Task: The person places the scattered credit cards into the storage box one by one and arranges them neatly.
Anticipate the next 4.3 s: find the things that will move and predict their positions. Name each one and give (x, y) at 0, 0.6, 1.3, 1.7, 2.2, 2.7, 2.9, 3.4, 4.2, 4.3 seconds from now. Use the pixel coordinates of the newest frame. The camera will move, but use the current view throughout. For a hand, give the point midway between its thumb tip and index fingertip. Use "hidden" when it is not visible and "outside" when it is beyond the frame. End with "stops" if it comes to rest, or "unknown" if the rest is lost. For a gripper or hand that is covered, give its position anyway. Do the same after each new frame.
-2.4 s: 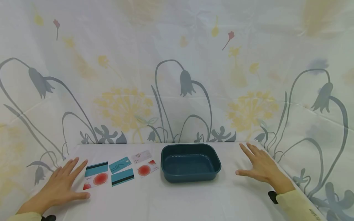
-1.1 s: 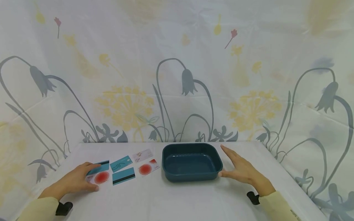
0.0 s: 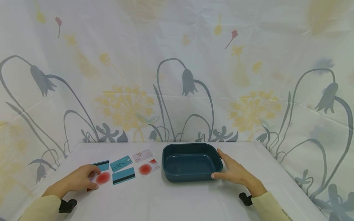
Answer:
white card with red circle: (100, 180) (100, 180) (101, 180) (100, 180) (101, 180) (104, 176) (111, 173) (129, 167) (149, 158) (151, 157)
left hand: (103, 180) (103, 180) (104, 180) (104, 181) (105, 181) (108, 177) (115, 174) (134, 168) (152, 158) (153, 157)

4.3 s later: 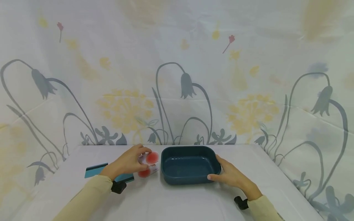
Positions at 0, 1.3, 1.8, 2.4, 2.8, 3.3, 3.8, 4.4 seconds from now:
white card with red circle: (149, 159) (177, 155) (186, 153) (197, 153) (200, 155) (201, 158) (200, 162) (200, 163)
left hand: (152, 159) (179, 156) (187, 155) (197, 154) (200, 157) (200, 160) (201, 163) (199, 164)

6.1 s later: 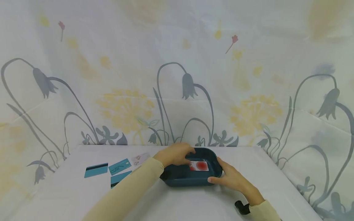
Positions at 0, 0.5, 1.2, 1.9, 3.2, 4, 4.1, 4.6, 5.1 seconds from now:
left hand: (194, 158) (186, 164) (158, 164) (125, 163) (101, 169) (100, 169) (99, 169) stops

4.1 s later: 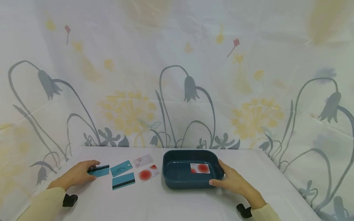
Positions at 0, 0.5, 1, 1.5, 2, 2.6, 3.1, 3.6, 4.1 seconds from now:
teal card with black stripe: (99, 171) (99, 171) (99, 172) (99, 172) (99, 173) (98, 173) (99, 170) (111, 167) (128, 165)
left hand: (101, 170) (100, 171) (100, 172) (100, 173) (101, 173) (101, 173) (103, 170) (116, 167) (132, 165)

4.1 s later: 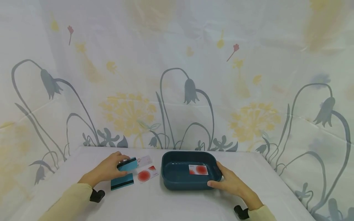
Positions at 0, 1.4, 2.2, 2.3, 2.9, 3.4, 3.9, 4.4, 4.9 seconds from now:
teal card with black stripe: (128, 165) (162, 158) (179, 162) (180, 163) (182, 165) (183, 167) stops
left hand: (131, 166) (164, 158) (181, 162) (182, 163) (184, 165) (184, 166) stops

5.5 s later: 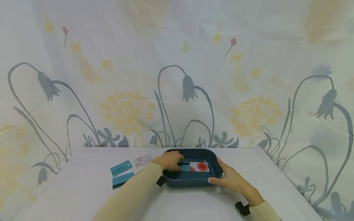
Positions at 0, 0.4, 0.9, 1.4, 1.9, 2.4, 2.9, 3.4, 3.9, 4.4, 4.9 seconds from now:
left hand: (184, 165) (183, 162) (175, 163) (165, 168) (149, 171) (135, 176) (128, 179) (126, 181) stops

